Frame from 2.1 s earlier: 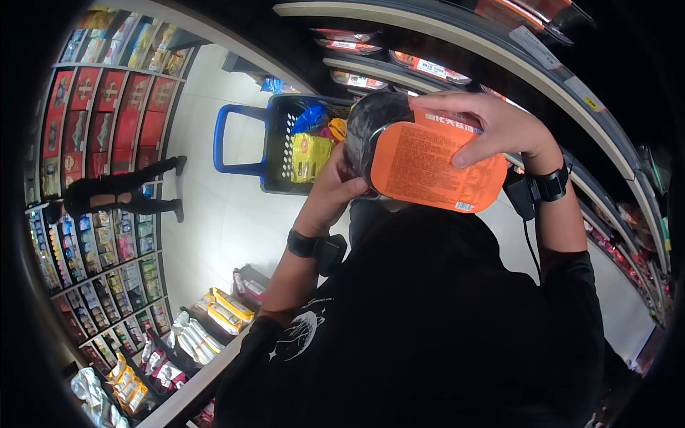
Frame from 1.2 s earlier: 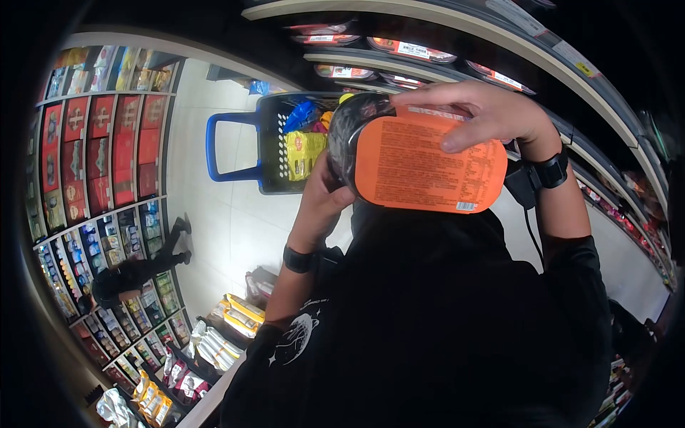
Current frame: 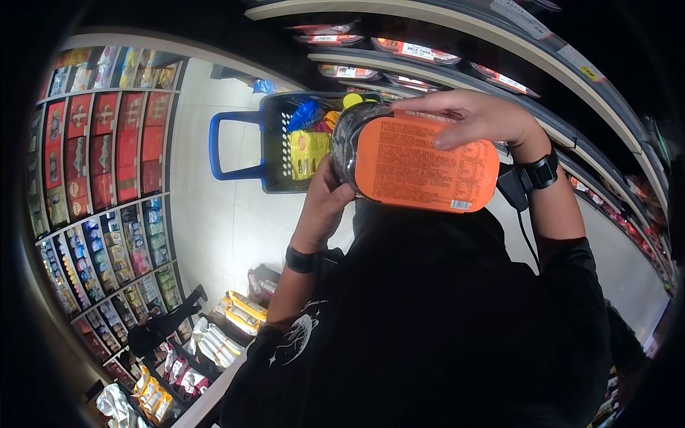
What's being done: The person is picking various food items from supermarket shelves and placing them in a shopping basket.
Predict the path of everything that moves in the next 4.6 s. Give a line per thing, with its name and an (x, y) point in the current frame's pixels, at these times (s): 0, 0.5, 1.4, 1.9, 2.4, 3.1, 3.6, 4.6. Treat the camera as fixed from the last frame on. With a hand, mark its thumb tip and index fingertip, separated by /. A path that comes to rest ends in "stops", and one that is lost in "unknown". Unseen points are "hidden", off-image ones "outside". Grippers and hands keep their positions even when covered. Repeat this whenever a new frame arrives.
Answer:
black self-heating meal box with orange label: (417, 157) (414, 154) (285, 126) (324, 139) (316, 151) (303, 169) stops
wheeled shopping basket with blue handle: (305, 143) (305, 143) (305, 143) (305, 143) (305, 143) (301, 149) (307, 162) (293, 168)
left hand: (352, 186)/(353, 148) (348, 179)/(353, 147) (314, 136)/(274, 122) (336, 166)/(335, 145) (316, 187)/(322, 174) (222, 158)/(215, 148) (228, 174)/(219, 160) (230, 164)/(227, 144)
right hand: (434, 147)/(401, 111) (430, 142)/(399, 111) (468, 126)/(464, 122) (496, 218)/(496, 217) (429, 223)/(435, 221) (391, 239)/(395, 234) (379, 293)/(380, 289) (323, 287)/(327, 284)

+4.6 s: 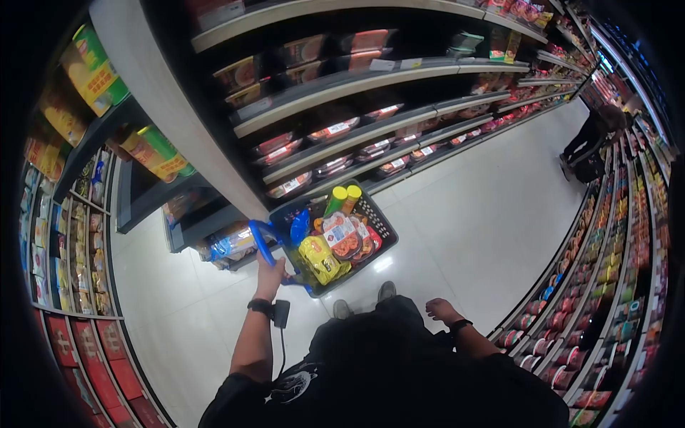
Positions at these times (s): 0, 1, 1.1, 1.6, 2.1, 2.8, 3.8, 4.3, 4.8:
wheeled shopping basket with blue handle: (332, 235) (425, 199) (438, 192) (476, 153) (504, 140) (528, 131) (543, 100) (544, 93) (549, 91)
left hand: (282, 260)/(267, 247) (370, 200)/(363, 202) (386, 193)/(381, 196) (443, 168)/(435, 169) (472, 147)/(465, 145) (493, 144)/(484, 136) (507, 131)/(506, 130) (515, 137)/(513, 140) (520, 172)/(521, 176)
right hand: (426, 304)/(424, 305) (470, 304)/(467, 305) (479, 294)/(476, 295) (507, 254)/(505, 255) (530, 228)/(528, 229) (550, 212)/(550, 212) (529, 67)/(527, 64) (514, 49)/(513, 47) (516, 48)/(513, 48)

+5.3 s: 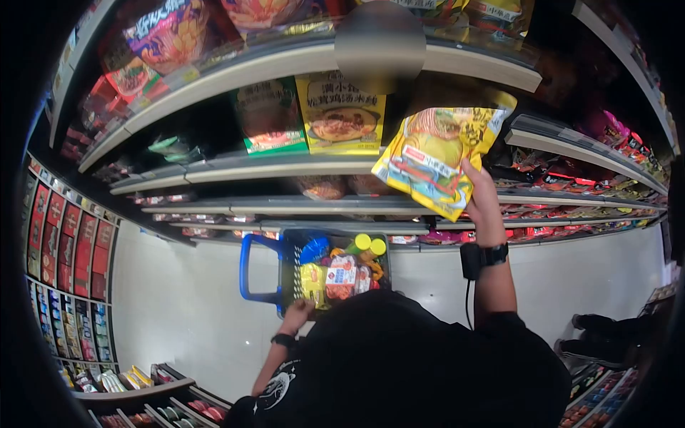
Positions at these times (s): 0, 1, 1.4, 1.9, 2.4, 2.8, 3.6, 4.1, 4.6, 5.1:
yellow snail noodle bag: (443, 150) (355, 230) (425, 223) (423, 241) (412, 247) (381, 214) (341, 274) (302, 256) (297, 276) (300, 276)
left hand: (313, 302)/(313, 305) (338, 241)/(347, 239) (347, 241)/(344, 216) (351, 255)/(355, 228) (350, 251)/(359, 241) (279, 224)/(307, 209) (332, 257)/(332, 257) (303, 253)/(310, 254) (298, 294)/(292, 293) (296, 314)/(296, 317)
right hand: (464, 160)/(454, 155) (396, 221)/(387, 220) (403, 197)/(390, 212) (409, 203)/(379, 217) (412, 215)/(376, 219) (385, 185)/(371, 187) (394, 242)/(394, 243) (451, 314)/(450, 316) (424, 263)/(425, 264) (370, 104)/(383, 95)

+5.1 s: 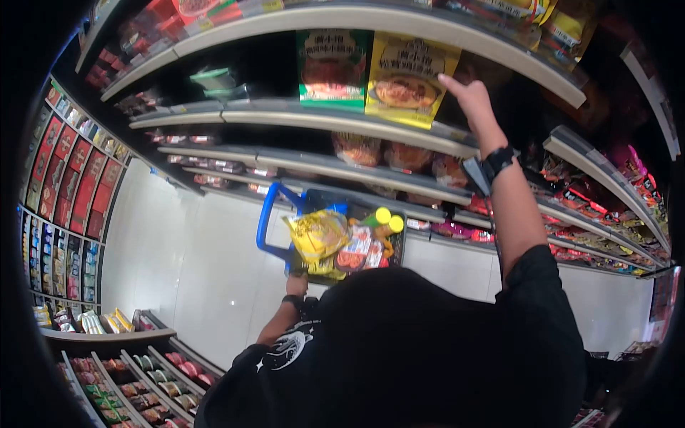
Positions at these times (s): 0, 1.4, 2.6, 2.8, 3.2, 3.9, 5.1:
yellow chicken soup rice noodle pouch: (410, 81) (469, 189) (403, 188) (389, 215) (377, 238) (388, 247) (388, 247)
left hand: (306, 274)/(304, 278) (314, 273)/(316, 276) (326, 203)/(344, 205) (360, 208)/(357, 190) (370, 242)/(367, 243) (344, 241)/(343, 246) (296, 59)/(300, 61)
right hand: (441, 79)/(450, 75) (474, 165)/(454, 161) (435, 163)/(428, 163) (405, 194)/(406, 194) (428, 244)/(426, 249) (449, 285)/(446, 286) (452, 320)/(450, 319)

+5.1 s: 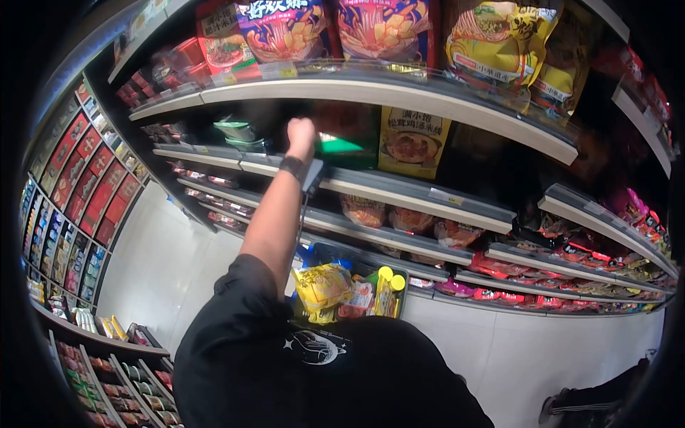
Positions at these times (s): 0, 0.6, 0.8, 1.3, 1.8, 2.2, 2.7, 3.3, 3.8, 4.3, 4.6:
wheeled shopping basket with blue handle: (345, 287) (345, 287) (345, 287) (345, 287) (345, 287) (345, 287) (345, 287) (340, 295) (351, 312) (440, 341) (497, 357)
green rice noodle pouch: (342, 134) (385, 211) (394, 238) (391, 263) (381, 263) (384, 265) (362, 276) (347, 278) stops
left hand: (309, 123)/(313, 125) (342, 213)/(351, 213) (360, 242)/(368, 245) (375, 271)/(369, 258) (360, 254)/(360, 242) (369, 263)/(367, 260) (345, 295)/(346, 298) (274, 271)/(269, 264) (291, 277)/(285, 279) (376, 312)/(373, 310) (444, 333)/(440, 328)
right hand: (447, 376)/(445, 374) (434, 292)/(436, 280) (415, 264)/(414, 244) (407, 278)/(404, 261) (410, 274)/(407, 267) (438, 292)/(435, 292) (460, 371)/(458, 373) (423, 359)/(422, 360) (399, 409)/(398, 409) (431, 369)/(427, 370) (459, 370)/(459, 365)

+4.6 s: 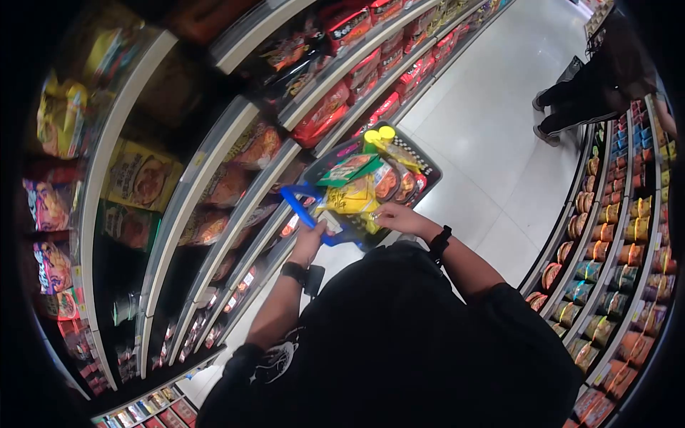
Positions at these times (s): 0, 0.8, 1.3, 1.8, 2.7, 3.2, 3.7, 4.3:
wheeled shopping basket with blue handle: (369, 184) (493, 53) (510, 27) (524, 10) outside outside outside outside
left hand: (324, 220)/(318, 220) (458, 93)/(447, 84) (505, 58)/(490, 57) (520, 27)/(510, 27) (535, 7)/(529, 7) (546, 3)/(541, 3) outside outside
right hand: (374, 223)/(374, 216) (474, 112)/(469, 107) (516, 71)/(515, 69) (530, 42)/(530, 42) (541, 12)/(540, 12) (549, 8)/(550, 8) (555, 4)/(555, 4) outside

